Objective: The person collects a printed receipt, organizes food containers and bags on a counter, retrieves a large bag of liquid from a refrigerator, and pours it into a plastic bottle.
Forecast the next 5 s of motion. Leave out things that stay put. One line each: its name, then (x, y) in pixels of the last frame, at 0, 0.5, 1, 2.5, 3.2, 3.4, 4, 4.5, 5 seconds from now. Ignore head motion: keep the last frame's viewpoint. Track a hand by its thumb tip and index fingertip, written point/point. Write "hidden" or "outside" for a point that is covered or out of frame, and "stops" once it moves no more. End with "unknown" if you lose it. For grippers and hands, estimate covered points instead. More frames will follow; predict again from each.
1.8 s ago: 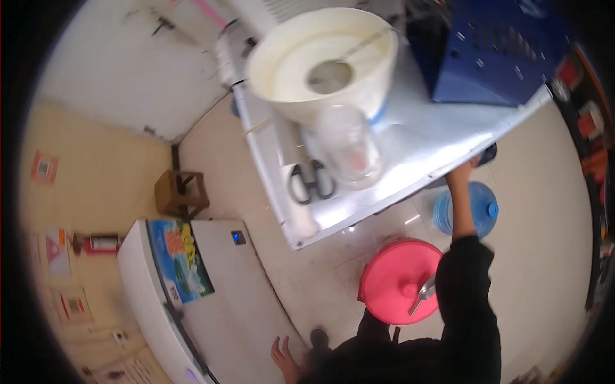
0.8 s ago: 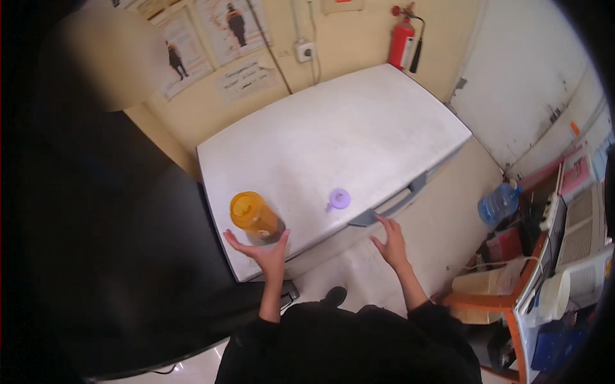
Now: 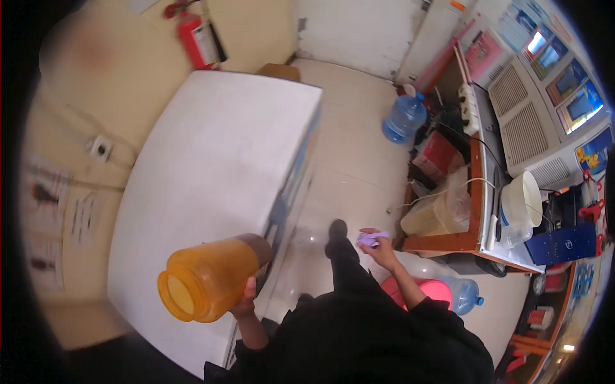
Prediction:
orange plastic bottle: (213, 276) (350, 74) (428, 44) (472, 71) stops
purple cap with strap: (371, 239) (418, 174) (438, 128) (451, 67) (468, 83) (467, 84) (470, 94) (471, 93) (483, 101)
left hand: (247, 278)/(205, 265) (382, 91)/(338, 60) (434, 56)/(426, 39) (469, 77)/(471, 68) stops
right hand: (358, 246)/(360, 235) (421, 169)/(410, 171) (440, 129)/(432, 130) (454, 72)/(452, 78) (468, 88)/(467, 92) (468, 90)/(467, 93) (471, 99)/(469, 102) (471, 97)/(470, 102) (478, 105)/(487, 108)

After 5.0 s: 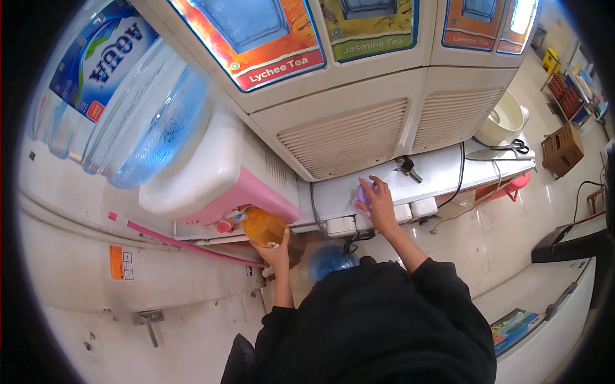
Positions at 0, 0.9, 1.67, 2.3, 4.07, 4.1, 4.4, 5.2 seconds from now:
right hand: (359, 201)/(363, 183) (355, 202)/(353, 193) stops

